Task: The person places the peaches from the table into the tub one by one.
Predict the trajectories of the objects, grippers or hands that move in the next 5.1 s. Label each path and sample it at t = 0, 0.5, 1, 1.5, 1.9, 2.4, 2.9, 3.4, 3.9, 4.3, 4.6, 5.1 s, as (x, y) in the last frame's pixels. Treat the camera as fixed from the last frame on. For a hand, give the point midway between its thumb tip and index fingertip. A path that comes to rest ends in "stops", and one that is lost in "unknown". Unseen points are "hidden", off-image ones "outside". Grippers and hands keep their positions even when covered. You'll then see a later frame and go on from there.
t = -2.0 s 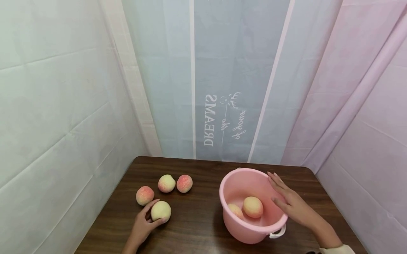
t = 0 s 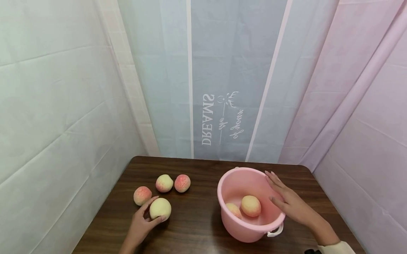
pale yellow peach with a pink side: (160, 210) (163, 206) (165, 205) (171, 204) (176, 204) (178, 199) (181, 196) (188, 187) (197, 181) (203, 181) (207, 184) (215, 186)
left hand: (163, 209) (165, 206) (168, 205) (173, 203) (179, 203) (181, 198) (184, 194) (192, 186) (201, 180) (207, 180) (213, 182) (220, 184)

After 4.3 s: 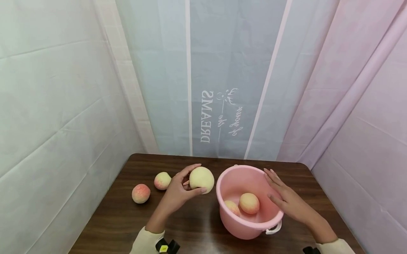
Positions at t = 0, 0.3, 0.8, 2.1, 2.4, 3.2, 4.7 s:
pale yellow peach with a pink side: (202, 180) (206, 182) (214, 185) (231, 189) (233, 188) (241, 187) (247, 217)
left hand: (206, 179) (212, 180) (219, 182) (237, 187) (239, 186) (247, 187) (247, 188)

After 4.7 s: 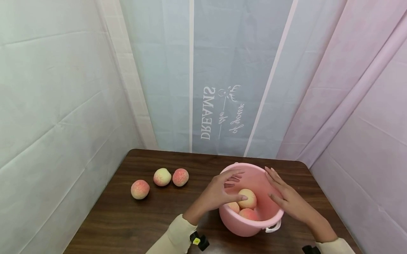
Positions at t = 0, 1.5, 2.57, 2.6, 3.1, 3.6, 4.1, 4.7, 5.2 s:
left hand: (249, 186) (229, 177) (214, 173) (214, 174) (209, 173) (201, 173) (198, 174) (196, 174) (192, 174)

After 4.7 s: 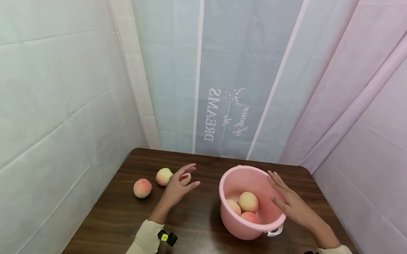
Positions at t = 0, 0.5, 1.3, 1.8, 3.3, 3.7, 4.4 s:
left hand: (199, 174) (196, 174) (192, 174) stops

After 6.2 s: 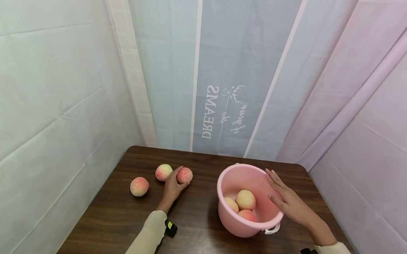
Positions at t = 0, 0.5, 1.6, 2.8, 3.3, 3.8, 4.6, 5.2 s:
pink speckled peach: (184, 176) hidden (189, 172) (197, 171) (201, 172) (205, 172) (211, 175) (217, 177)

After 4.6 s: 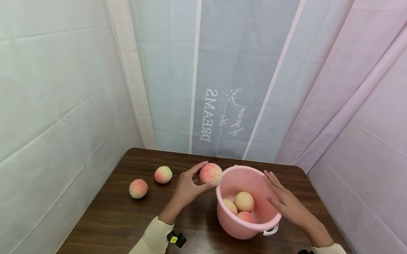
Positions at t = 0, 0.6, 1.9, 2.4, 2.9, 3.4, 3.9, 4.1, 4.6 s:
pink speckled peach: (211, 175) (217, 177) (230, 184) (232, 186) (238, 213) stops
left hand: (214, 174) (221, 176) (235, 182) (238, 185) (238, 186) (237, 187) (232, 187) (230, 187) (222, 187)

